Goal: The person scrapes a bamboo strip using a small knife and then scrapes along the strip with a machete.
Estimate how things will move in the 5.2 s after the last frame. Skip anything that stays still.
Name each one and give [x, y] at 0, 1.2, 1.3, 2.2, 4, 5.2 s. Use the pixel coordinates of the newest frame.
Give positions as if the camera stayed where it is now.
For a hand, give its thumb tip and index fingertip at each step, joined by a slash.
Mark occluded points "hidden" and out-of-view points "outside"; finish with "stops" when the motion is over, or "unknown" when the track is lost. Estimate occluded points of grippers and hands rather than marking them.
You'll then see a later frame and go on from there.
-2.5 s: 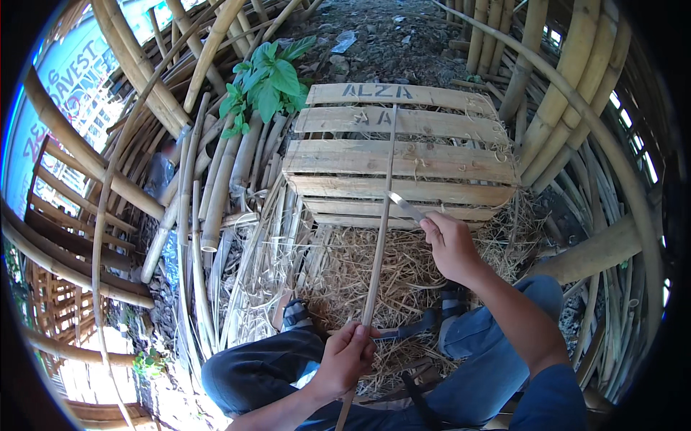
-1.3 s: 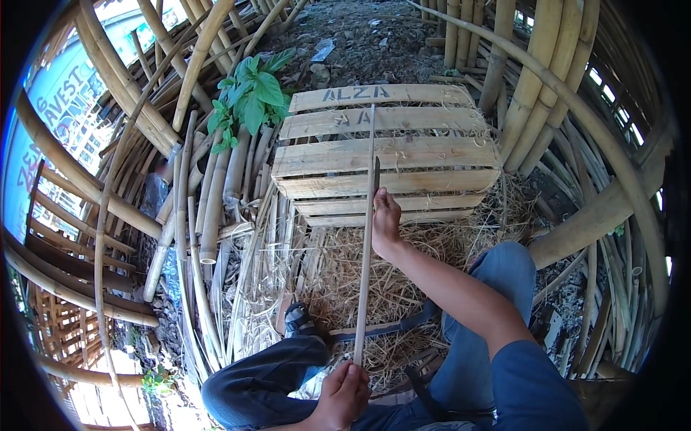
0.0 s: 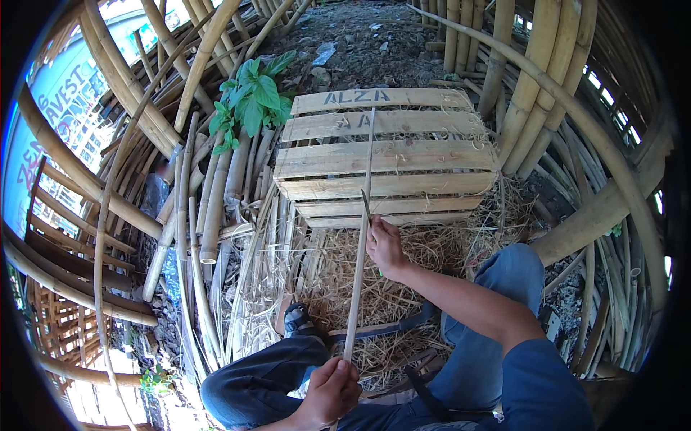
long thin bamboo strip: [361, 253] [352, 256] [352, 256] [353, 253] [363, 260] [369, 266]
small knife with green handle: [368, 213] [362, 205] [362, 207] [360, 260] [363, 269] [369, 388]
left hand: [342, 357]/[348, 372] [328, 377]/[340, 390] [326, 376]/[336, 389] [319, 375]/[332, 389] [341, 430]/outside [349, 425]/[359, 427]
right hand: [375, 214]/[370, 233] [366, 211]/[365, 227] [366, 215]/[365, 230] [366, 268]/[369, 286] [372, 264]/[367, 282] [375, 377]/[372, 394]

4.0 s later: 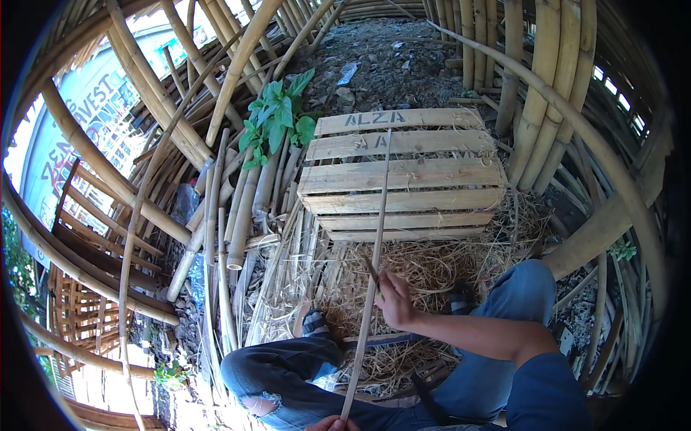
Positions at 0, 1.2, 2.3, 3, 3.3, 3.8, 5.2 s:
long thin bamboo strip: [375, 267] [380, 274] [386, 263] [381, 279] [381, 288] [381, 290] [381, 269]
small knife with green handle: [374, 276] [370, 385] [401, 257] [374, 337] [367, 348] [376, 334] [414, 226]
left hand: [338, 423]/[348, 429] [348, 421]/[358, 424] [359, 401]/[370, 406] [375, 351]/[382, 359] [373, 352]/[382, 363] [370, 353]/[379, 366] [367, 348]/[377, 361]
right hand: [383, 272]/[377, 287] [376, 375]/[372, 391] [412, 267]/[410, 280] [383, 332]/[393, 328] [372, 351]/[390, 342] [378, 337]/[400, 327] [420, 231]/[435, 245]

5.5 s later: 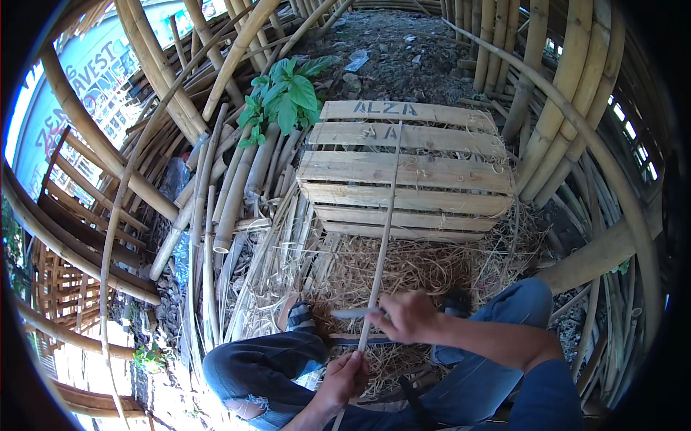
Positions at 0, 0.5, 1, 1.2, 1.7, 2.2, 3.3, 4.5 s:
small knife with green handle: [360, 312] [356, 348] [376, 273] [419, 198] [365, 337] [362, 324] [380, 257] [375, 344]
left hand: [355, 352]/[365, 368] [354, 353]/[363, 372] [352, 351]/[360, 373] [354, 352]/[363, 373] [352, 352]/[358, 377] [353, 354]/[361, 378] [347, 350]/[360, 372] [375, 358]/[373, 370]
right hand: [372, 316]/[390, 312] [365, 345]/[388, 336] [386, 269]/[404, 274] [421, 206]/[431, 221] [374, 334]/[394, 331] [370, 327]/[391, 323] [386, 264]/[400, 270] [400, 349]/[401, 343]

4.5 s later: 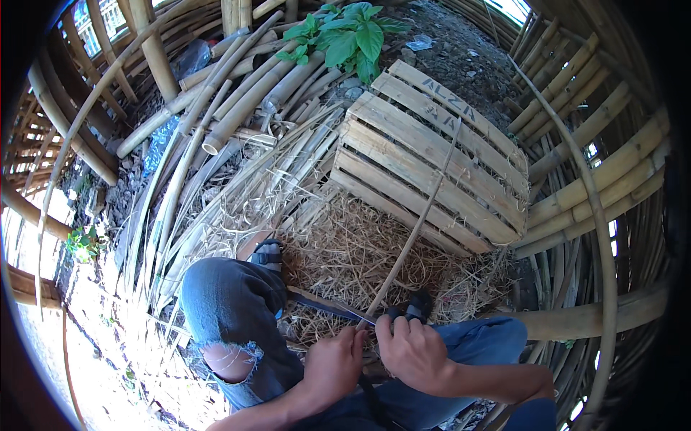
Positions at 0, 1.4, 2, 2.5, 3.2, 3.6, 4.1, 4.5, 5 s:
small knife with green handle: [367, 319] [372, 321] [395, 276] [437, 219] [435, 214] [415, 226] [439, 202] [452, 181] [486, 176]
right hand: [392, 333]/[396, 327] [408, 323]/[412, 324] [424, 287]/[427, 283] [457, 236]/[459, 234] [456, 221]/[457, 221] [444, 232]/[444, 230] [460, 213]/[461, 209] [465, 202]/[467, 197] [490, 190]/[494, 189]

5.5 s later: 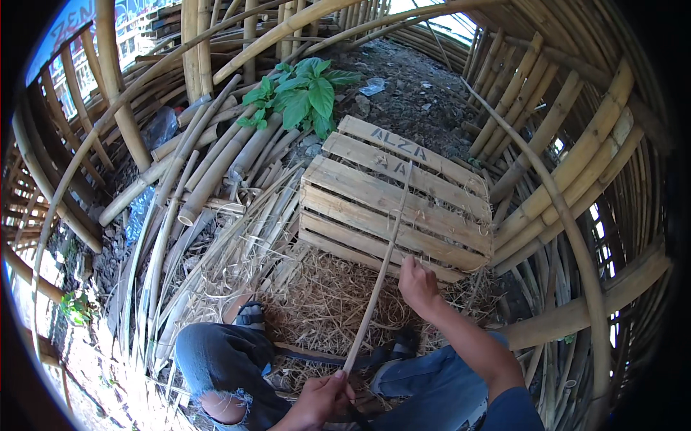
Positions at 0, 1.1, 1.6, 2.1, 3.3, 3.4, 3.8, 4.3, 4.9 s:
long thin bamboo strip: [379, 282] [368, 278] [384, 275] [380, 260] [370, 254] [368, 255] [363, 270] [369, 272] [355, 301]
small knife with green handle: hidden [384, 239] [401, 234] hidden [386, 223] [385, 225] [406, 223] [396, 223] [368, 298]
left hand: [342, 369]/[352, 390] [312, 362]/[330, 382] [333, 371]/[338, 389] [345, 315]/[355, 327] [328, 315]/[330, 330] [327, 315]/[333, 330] [334, 324]/[344, 337] [330, 375]/[319, 368] [319, 385]/[326, 391]
right hand: [404, 266]/[409, 269] [389, 266]/[392, 261] [393, 252]/[396, 251] [395, 234]/[382, 249] [388, 229]/[372, 243] [386, 232]/[370, 246] [412, 225]/[402, 239] [397, 235]/[391, 245] [381, 306]/[372, 330]

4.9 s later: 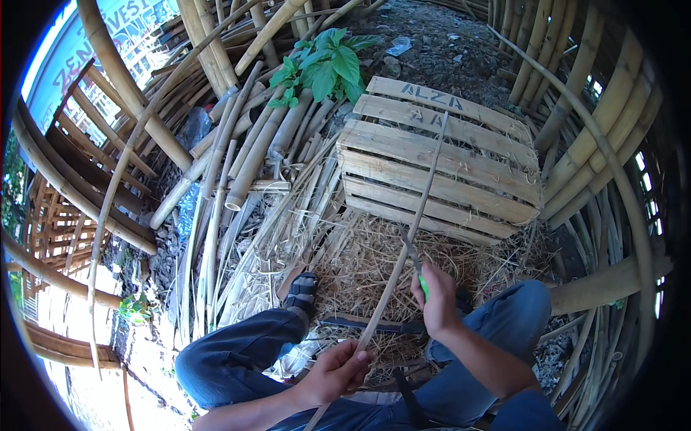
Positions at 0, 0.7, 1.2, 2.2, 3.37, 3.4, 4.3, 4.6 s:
small knife with green handle: [415, 256] [371, 319] [407, 275] hidden [373, 320] [385, 297] [403, 257] [397, 250]
left hand: [365, 351]/[372, 357] [364, 348]/[371, 365] [359, 347]/[367, 366] [355, 344]/[365, 371] [352, 346]/[362, 375] [351, 346]/[362, 376] [344, 344]/[358, 369] [340, 342]/[357, 364]
right hand: [428, 265]/[420, 291] [398, 311]/[399, 319] [423, 279]/[423, 289] [439, 262]/[437, 273] [400, 294]/[396, 305] [406, 283]/[401, 296] [419, 251]/[411, 264] [420, 242]/[412, 253]

